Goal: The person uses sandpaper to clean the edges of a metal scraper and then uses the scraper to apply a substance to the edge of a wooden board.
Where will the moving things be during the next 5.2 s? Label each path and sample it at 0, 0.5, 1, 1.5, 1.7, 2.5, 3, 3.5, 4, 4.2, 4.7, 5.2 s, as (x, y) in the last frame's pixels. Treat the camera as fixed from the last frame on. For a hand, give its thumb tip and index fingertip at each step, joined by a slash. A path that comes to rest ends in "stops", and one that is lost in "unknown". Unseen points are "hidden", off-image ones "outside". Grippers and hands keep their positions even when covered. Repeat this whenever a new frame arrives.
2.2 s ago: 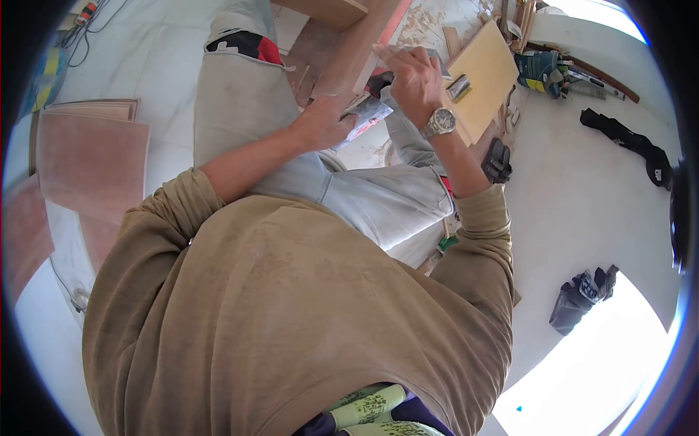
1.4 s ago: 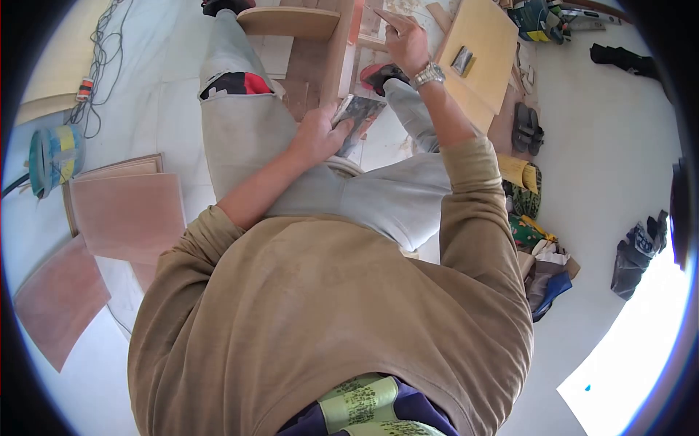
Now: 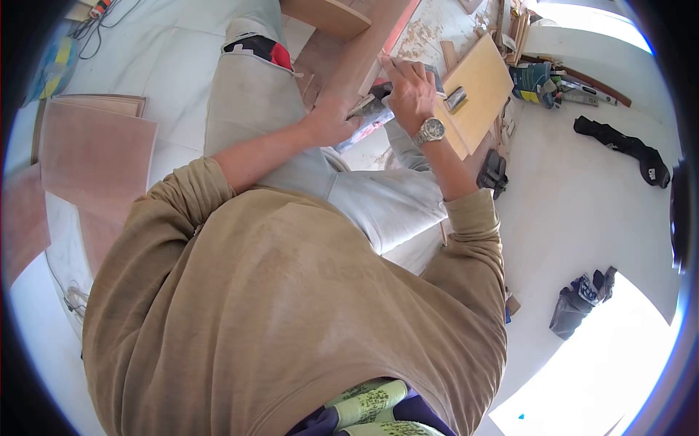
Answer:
wide metal scraper smeared with pink putty: (368, 119) (367, 119) (368, 118) (368, 120) (369, 120) (369, 122) (364, 119) (371, 135) (371, 78) (370, 55) (383, 59) (383, 58)
gray metal scraper with a straight grip: (425, 75) (425, 49) (425, 39) (417, 57) (414, 65) (423, 91) (428, 104) (443, 125) (421, 120) (457, 109) (431, 66) (418, 84)
left hand: (361, 120)/(365, 99) (362, 121)/(366, 98) (361, 121)/(364, 99) (361, 119)/(365, 99) (359, 120)/(363, 101) (362, 121)/(363, 105) (357, 119)/(356, 105) (373, 125)/(378, 113) (365, 65)/(373, 59) (379, 23)/(376, 11) (385, 44)/(388, 23) (381, 39)/(386, 20)
right hand: (398, 82)/(384, 59) (410, 58)/(394, 40) (414, 51)/(401, 32) (420, 49)/(404, 30) (399, 77)/(381, 57) (420, 58)/(410, 36) (445, 105)/(447, 97) (461, 123)/(464, 113) (410, 141)/(402, 115) (457, 120)/(454, 86) (440, 92)/(422, 56) (430, 105)/(410, 77)

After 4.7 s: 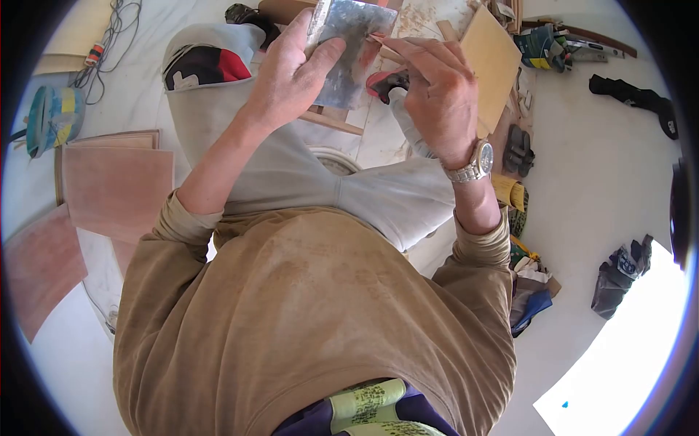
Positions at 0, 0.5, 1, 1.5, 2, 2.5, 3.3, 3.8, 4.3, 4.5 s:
wide metal scraper smeared with pink putty: (348, 52) (350, 51) (353, 62) (333, 92) (340, 73) (367, 134) (366, 113) stops
gray metal scraper with a straight grip: (400, 47) (393, 69) (395, 61) (403, 73) (394, 64) (397, 40) (409, 34) (400, 31) (395, 48) (393, 33)
left hand: (343, 37)/(344, 16) (341, 34)/(344, 13) (346, 43)/(353, 22) (323, 72)/(334, 62) (334, 53)/(337, 35) (364, 122)/(362, 99) (360, 111)/(355, 96) stops
right hand: (419, 72)/(385, 39) (413, 88)/(380, 64) (411, 88)/(376, 68) (395, 105)/(368, 80) (404, 94)/(375, 66) (400, 59)/(381, 40) (396, 52)/(378, 35) (392, 49)/(373, 34) (381, 66)/(363, 51) (386, 52)/(369, 38)

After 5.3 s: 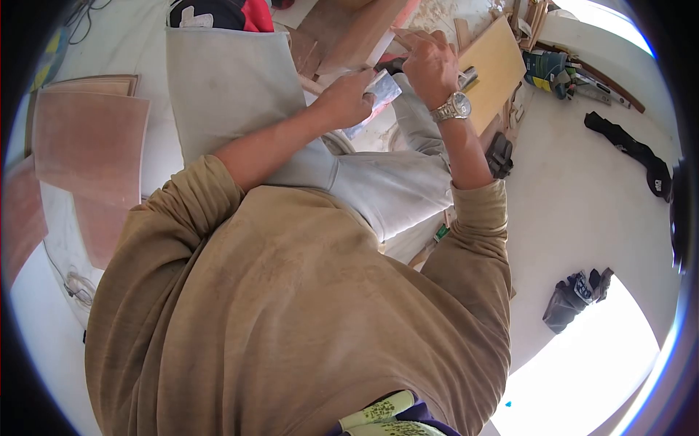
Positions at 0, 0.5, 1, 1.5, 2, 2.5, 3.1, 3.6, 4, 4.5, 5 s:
gray metal scraper with a straight grip: (419, 38) (421, 47) (427, 50) (414, 54) (420, 38) (434, 51) (446, 28) (430, 69) (431, 42) (436, 30) (435, 28)
right hand: (410, 55)/(397, 33) (401, 66)/(388, 41) (408, 67)/(391, 45) (396, 72)/(382, 48) (405, 51)/(393, 28) (402, 58)/(387, 32) (428, 40)/(412, 15) (390, 74)/(375, 51) (393, 50)/(379, 37) (415, 45)/(401, 20) (414, 39)/(400, 16)

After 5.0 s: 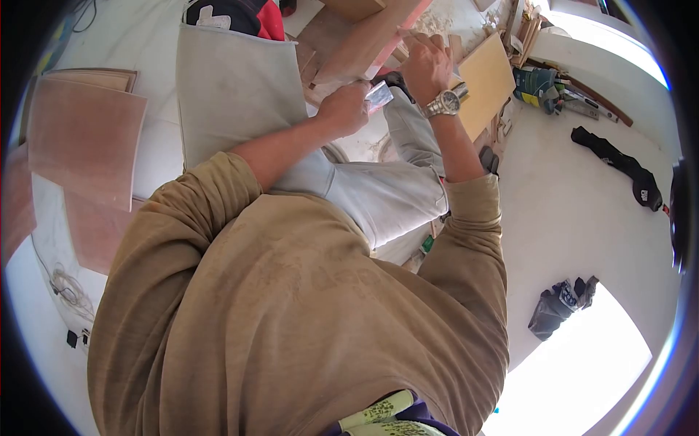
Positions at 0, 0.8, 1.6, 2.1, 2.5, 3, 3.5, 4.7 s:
gray metal scraper with a straight grip: (434, 46) (431, 67) (418, 92) (422, 73) (420, 86) (429, 81) (422, 73) (407, 93)
right hand: (412, 55)/(402, 33) (395, 76)/(383, 55) (385, 101)/(370, 76) (396, 83)/(382, 59) (390, 92)/(375, 66) (389, 85)/(378, 60) (401, 85)/(392, 58) (377, 105)/(364, 80)

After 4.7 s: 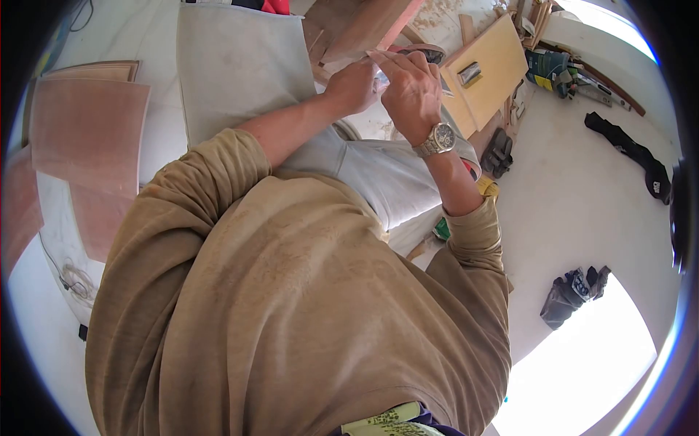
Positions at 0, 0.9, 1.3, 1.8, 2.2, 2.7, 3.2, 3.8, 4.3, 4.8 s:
gray metal scraper with a straight grip: (421, 66) (428, 67) (432, 54) (431, 58) (436, 53) (427, 50) (430, 48) (426, 60) (426, 64) (433, 59)
right hand: (389, 79)/(375, 53) (394, 77)/(379, 51) (391, 69)/(379, 48) (400, 66)/(382, 40) (396, 61)/(383, 36) (403, 62)/(386, 39) (404, 60)/(385, 34) (402, 70)/(380, 44) (393, 76)/(376, 48) (400, 65)/(384, 40)

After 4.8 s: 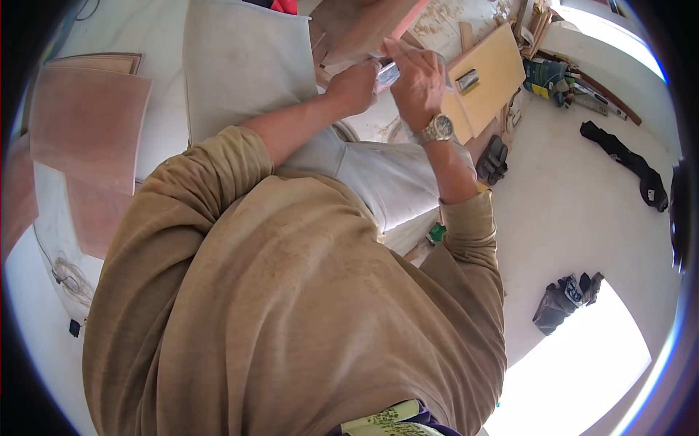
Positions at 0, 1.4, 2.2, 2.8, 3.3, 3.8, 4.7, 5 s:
gray metal scraper with a straight grip: (434, 64) (437, 62) (435, 63) (423, 69) (440, 48) (447, 45) (438, 60) (425, 59)
left hand: (372, 83)/(375, 66) (380, 87)/(374, 73) (376, 89)/(373, 75) (377, 86)/(377, 69) (376, 81)/(380, 58) (379, 85)/(374, 74) (378, 86)/(377, 75) (371, 95)/(372, 80)
right hand: (401, 69)/(387, 44) (396, 75)/(380, 61) (398, 70)/(382, 48) (398, 86)/(379, 60) (412, 56)/(402, 31) (408, 57)/(395, 39) (398, 69)/(389, 50) (385, 79)/(370, 59)

